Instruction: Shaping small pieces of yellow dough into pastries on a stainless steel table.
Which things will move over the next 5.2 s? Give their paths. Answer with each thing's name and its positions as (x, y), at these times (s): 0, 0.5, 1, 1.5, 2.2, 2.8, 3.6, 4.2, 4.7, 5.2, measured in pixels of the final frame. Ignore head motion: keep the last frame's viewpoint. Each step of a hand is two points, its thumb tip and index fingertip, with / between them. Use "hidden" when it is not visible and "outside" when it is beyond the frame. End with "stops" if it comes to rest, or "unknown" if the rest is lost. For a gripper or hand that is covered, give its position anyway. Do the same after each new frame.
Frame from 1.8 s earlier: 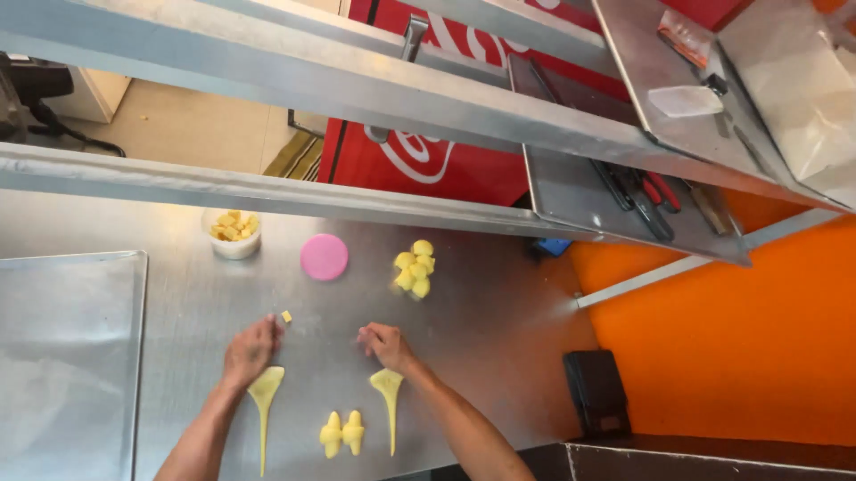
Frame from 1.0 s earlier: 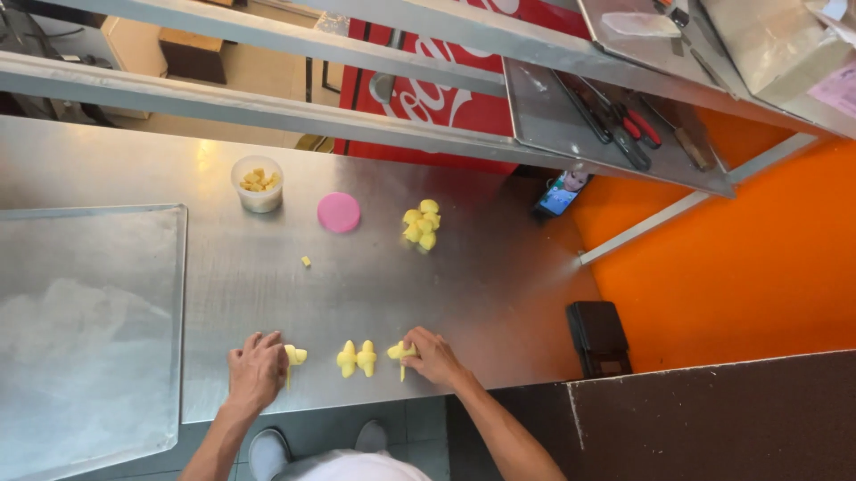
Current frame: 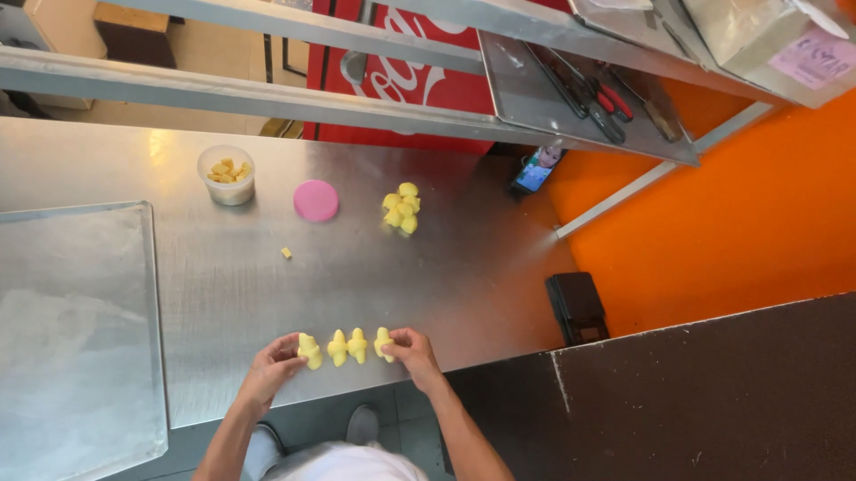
yellow dough piece: (309, 351) (320, 350) (320, 344) outside outside outside outside hidden hidden hidden
yellow dough piece: (384, 345) (377, 343) (366, 347) (52, 327) (61, 312) stops
rolled yellow pastry: (338, 347) (338, 347) (338, 341) outside outside stops
rolled yellow pastry: (357, 346) (357, 346) (356, 349) (29, 330) (28, 320) stops
clear plastic tub of yellow cubes: (227, 175) (227, 175) (227, 175) (227, 175) (227, 175) (227, 252) (240, 220) (222, 205) (234, 192) (234, 192)
handful of yellow cubes: hidden hidden hidden hidden hidden hidden (275, 228) (288, 254) (308, 262) (320, 243)
left hand: (305, 358)/(306, 340) (314, 350)/(308, 349) (342, 360)/(343, 342) (20, 346)/(5, 319) outside (178, 236)/(205, 231) (254, 226)/(210, 223) (208, 207)/(204, 216) (294, 299)/(292, 262) (376, 214)/(366, 213)
right hand: (381, 349)/(387, 338) (379, 343)/(382, 337) (364, 362)/(353, 336) (28, 347)/(16, 308) (59, 273)/(65, 250) (245, 226)/(229, 212) (309, 225)/(312, 233) (292, 251)/(305, 243) (322, 274)/(309, 243) (402, 187)/(404, 180)

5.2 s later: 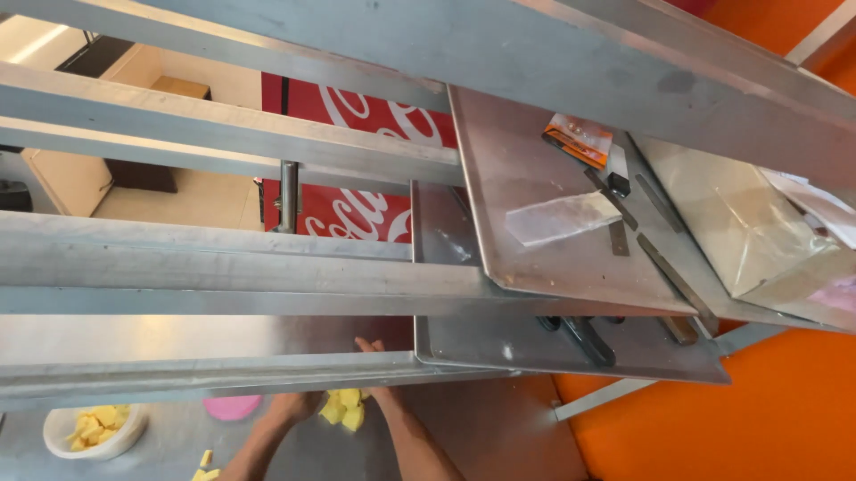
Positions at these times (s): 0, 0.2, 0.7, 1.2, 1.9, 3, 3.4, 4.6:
yellow dough piece: hidden (322, 366) outside outside outside outside outside outside
yellow dough piece: hidden (402, 396) outside outside outside outside outside outside
left hand: (318, 401)/(307, 399) (321, 373)/(321, 372) outside outside outside outside outside outside
right hand: (350, 369)/(354, 360) (401, 387)/(416, 379) outside outside outside outside outside outside

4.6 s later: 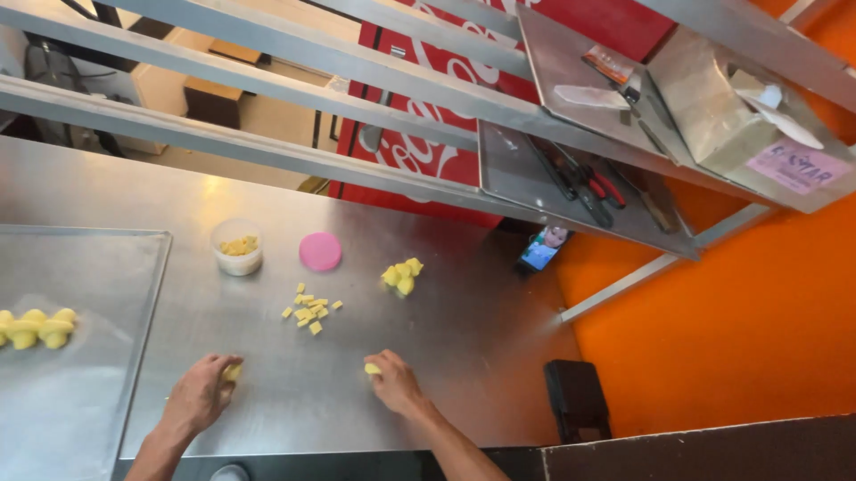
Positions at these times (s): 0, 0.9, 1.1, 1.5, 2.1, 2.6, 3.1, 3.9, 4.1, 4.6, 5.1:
yellow dough piece: (231, 374) (236, 369) (245, 361) (225, 368) (232, 353) (231, 369) (240, 365) (232, 355) (232, 355) (239, 353) (237, 363)
yellow dough piece: (373, 369) (351, 362) (348, 353) (347, 357) (356, 356) (352, 391) (314, 349) (314, 349) (314, 349) (314, 349) (326, 352)
small yellow cube: hidden hidden hidden hidden hidden hidden (349, 351) (322, 329) (285, 346) hidden hidden
left hand: (229, 385)/(240, 362) (234, 354)/(244, 353) (239, 353)/(251, 336) (274, 328)/(269, 302) (215, 381)/(203, 376) (225, 416)/(219, 416) (247, 431)/(236, 406) (320, 332)/(322, 330) (284, 348)/(282, 344) (235, 358)/(242, 349) (201, 393)/(206, 378)
right hand: (378, 376)/(366, 361) (346, 332)/(353, 339) (318, 314)/(329, 296) (323, 317)/(330, 305) (362, 385)/(368, 395) (349, 424)/(361, 426) (343, 354)/(346, 346) (324, 331)/(325, 326) (359, 346)/(361, 344) (368, 372)/(372, 363) (357, 417)/(364, 419)

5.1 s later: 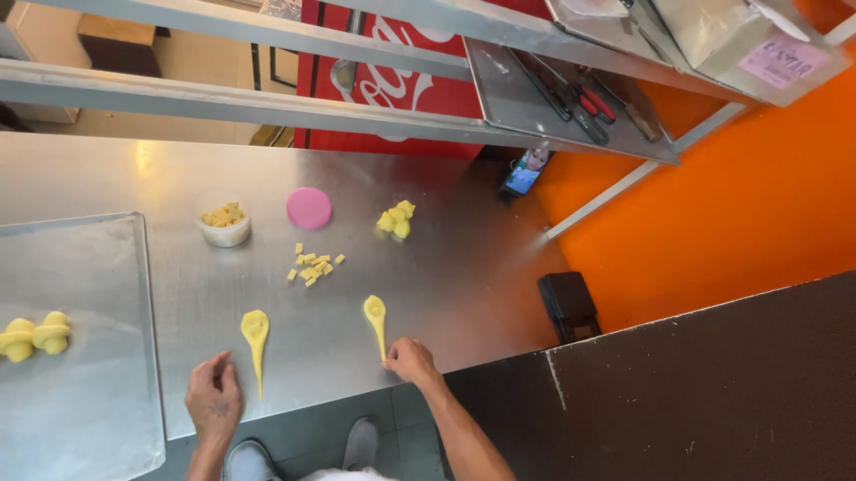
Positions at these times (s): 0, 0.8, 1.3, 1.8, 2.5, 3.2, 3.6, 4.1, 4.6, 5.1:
yellow dough piece: (255, 334) (258, 331) (255, 369) (254, 342) (255, 337) (263, 348) (262, 375) (303, 380) (305, 347) (305, 347)
left hand: (227, 369)/(227, 354) (260, 330)/(258, 308) (273, 303)/(262, 327) (284, 276)/(268, 300) (287, 281)/(273, 286) (248, 351)/(262, 342) (258, 421)/(243, 413) (307, 395)/(306, 374) (392, 339)/(382, 338) (394, 336)/(381, 316)
right hand: (384, 364)/(391, 365) (375, 306)/(366, 293) (377, 298)/(377, 304) (338, 280)/(358, 292) (329, 280)/(346, 291) (424, 334)/(412, 338) (419, 344)/(408, 348) (440, 315)/(428, 324) (342, 289)/(355, 291) (368, 284)/(373, 275)

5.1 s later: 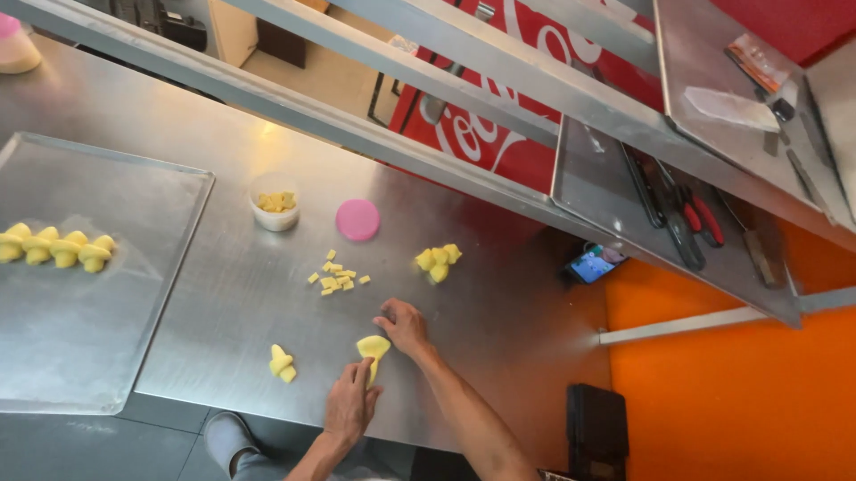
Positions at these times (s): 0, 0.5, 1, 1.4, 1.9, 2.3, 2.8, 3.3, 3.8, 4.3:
yellow dough piece: (282, 363) (282, 363) (282, 363) (282, 363) (282, 363) (281, 366) (289, 398) (320, 380) stops
yellow dough piece: (373, 350) (366, 360) (366, 360) (368, 374) (372, 407) (358, 419) (325, 426) (335, 385) stops
left hand: (378, 388)/(373, 360) (369, 387)/(373, 382) (375, 400)/(372, 404) (367, 441)/(375, 416) (305, 436)/(307, 420) (274, 351)/(265, 364) (293, 396)/(304, 391) (325, 382)/(323, 379) (416, 281)/(408, 251) (288, 325)/(293, 316)
right hand: (375, 320)/(384, 313) (342, 309)/(356, 311) (352, 307)/(352, 322) (365, 380)/(368, 354) (376, 419)/(380, 398) (358, 448)/(370, 424) (339, 430)/(344, 414) (334, 391)/(349, 385) (443, 290)/(444, 282) (469, 323)/(472, 326)

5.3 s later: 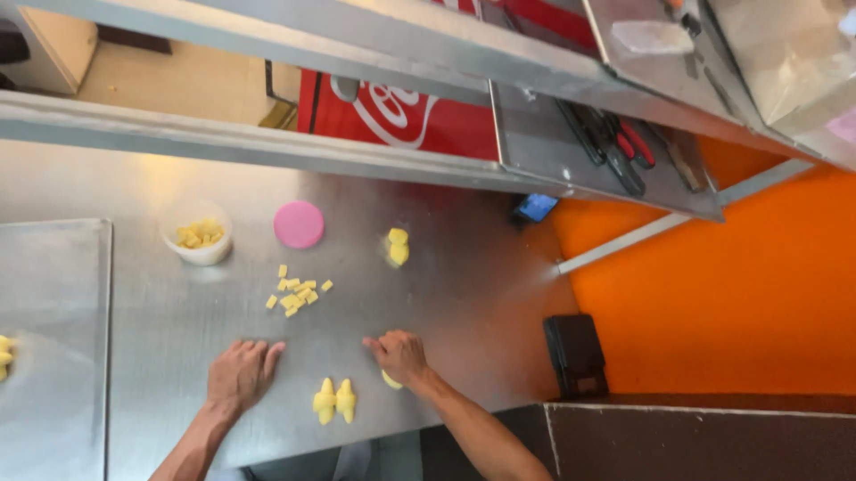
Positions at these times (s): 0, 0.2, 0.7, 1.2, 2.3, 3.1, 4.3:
yellow dough piece: hidden hidden (265, 404) (269, 389) (236, 374) (241, 414) (250, 391)
yellow dough piece: (391, 379) (390, 383) (388, 393) (394, 372) (402, 366) (411, 392) (395, 378)
left hand: (282, 347)/(264, 369) (289, 365)/(270, 373) (280, 404)/(261, 374) (271, 348)/(241, 320) (215, 345)/(197, 323) (205, 428)/(192, 393) (233, 381)/(245, 351)
right hand: (365, 343)/(391, 356) (367, 358)/(386, 369) (381, 391)/(392, 361) (388, 328)/(406, 304) (410, 336)/(420, 309) (421, 395)/(427, 364) (387, 364)/(390, 352)

